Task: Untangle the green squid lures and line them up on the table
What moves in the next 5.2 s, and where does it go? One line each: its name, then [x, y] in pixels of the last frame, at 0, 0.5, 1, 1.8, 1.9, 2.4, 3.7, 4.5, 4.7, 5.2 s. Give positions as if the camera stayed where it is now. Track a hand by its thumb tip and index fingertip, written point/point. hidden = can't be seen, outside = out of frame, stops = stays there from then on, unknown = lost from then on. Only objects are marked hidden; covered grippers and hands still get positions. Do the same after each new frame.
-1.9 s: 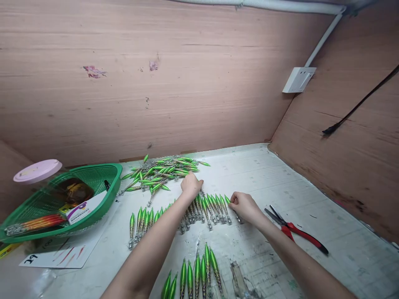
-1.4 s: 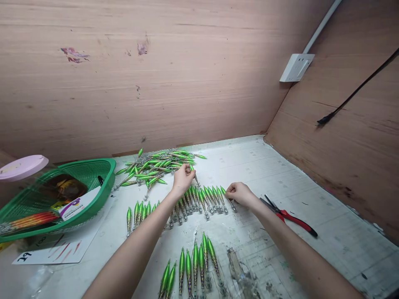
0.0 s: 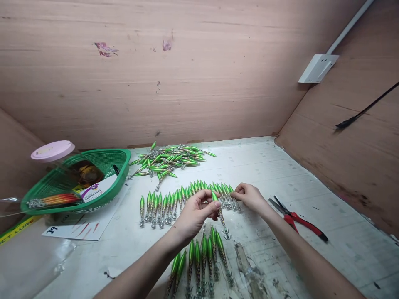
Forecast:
green squid lure: [220, 213] [224, 208] [239, 198] hidden hidden hidden hidden [228, 181] stops
left hand: [224, 203]/[219, 199] [229, 197]/[220, 195] [164, 198]/[164, 191] [171, 225]/[173, 197] [176, 224]/[178, 197] [192, 220]/[196, 196] [224, 209]/[219, 182] [156, 227]/[153, 197] [162, 221]/[159, 193] [162, 206]/[158, 184]
right hand: [231, 194]/[236, 194] [220, 208]/[224, 203] [235, 191]/[241, 193] [217, 213]/[215, 188] [215, 213]/[214, 189] [221, 212]/[220, 188] [220, 200]/[220, 176] [195, 212]/[192, 186] [173, 220]/[169, 191] [166, 204]/[166, 182]

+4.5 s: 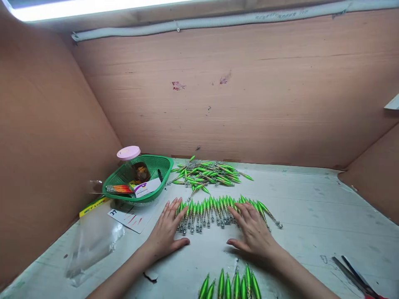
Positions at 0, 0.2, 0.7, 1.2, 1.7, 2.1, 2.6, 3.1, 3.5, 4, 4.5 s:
green squid lure: hidden hidden hidden hidden [202, 164] [193, 153] [193, 149] [193, 158] [235, 212] [238, 236] [249, 252]
green squid lure: hidden hidden hidden hidden [213, 167] [225, 156] [241, 145] [276, 145] [303, 237] [315, 254] [288, 265]
green squid lure: hidden hidden hidden hidden hidden [203, 157] [209, 147] [217, 159] [262, 244] [271, 239] [271, 239]
green squid lure: hidden hidden hidden hidden hidden hidden [234, 149] [258, 155] [285, 245] [297, 254] hidden
green squid lure: hidden hidden hidden hidden hidden hidden [232, 161] [258, 177] [309, 273] [333, 285] hidden
left hand: [188, 240]/[190, 208] [193, 236]/[194, 206] [196, 220]/[195, 197] [193, 183]/[195, 181] [203, 168]/[204, 163] [194, 153]/[190, 151] [193, 150]/[187, 148] [191, 161]/[186, 157] [230, 208]/[227, 201] [237, 229]/[230, 221] [249, 246]/[245, 229]
right hand: [228, 239]/[228, 208] [204, 239]/[204, 207] [199, 220]/[202, 197] [202, 181]/[200, 183] [212, 168]/[211, 169] [225, 153]/[227, 155] [243, 141]/[247, 143] [281, 147]/[284, 144] [309, 227]/[311, 224] [319, 245]/[323, 246] [297, 259]/[287, 249]

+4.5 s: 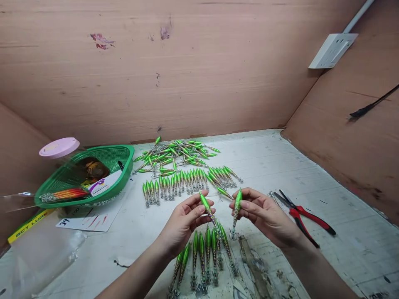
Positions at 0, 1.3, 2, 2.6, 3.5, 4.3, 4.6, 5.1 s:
green squid lure: [237, 210] [242, 175] [241, 175] [241, 175] [241, 175] hidden hidden hidden
green squid lure: [225, 194] [231, 199] [226, 201] [216, 214] [224, 221] [186, 214] [189, 217] [231, 177]
green squid lure: hidden [247, 200] [256, 211] [282, 200] [259, 226] [241, 176] [240, 178] hidden
left hand: [207, 206]/[207, 193] [228, 194]/[229, 194] [224, 205]/[224, 200] [216, 219]/[212, 208] [227, 219]/[225, 197] [189, 211]/[191, 189] [190, 217]/[193, 193] [230, 177]/[227, 172]
right hand: [243, 203]/[237, 198] [239, 169]/[240, 169] [263, 211]/[258, 212] [296, 204]/[287, 202] [264, 213]/[254, 208] [237, 173]/[238, 173] [237, 172]/[237, 173] [232, 171]/[234, 172]

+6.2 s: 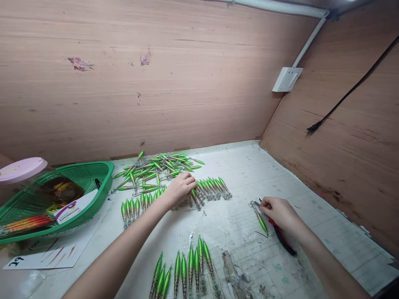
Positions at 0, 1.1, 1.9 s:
green squid lure: [260, 218] [225, 217] [222, 227]
left hand: [190, 186]/[193, 189] [149, 213]/[154, 210] [189, 241]/[194, 243]
right hand: [263, 208]/[263, 213] [231, 210]/[225, 206] [230, 220]/[219, 204]

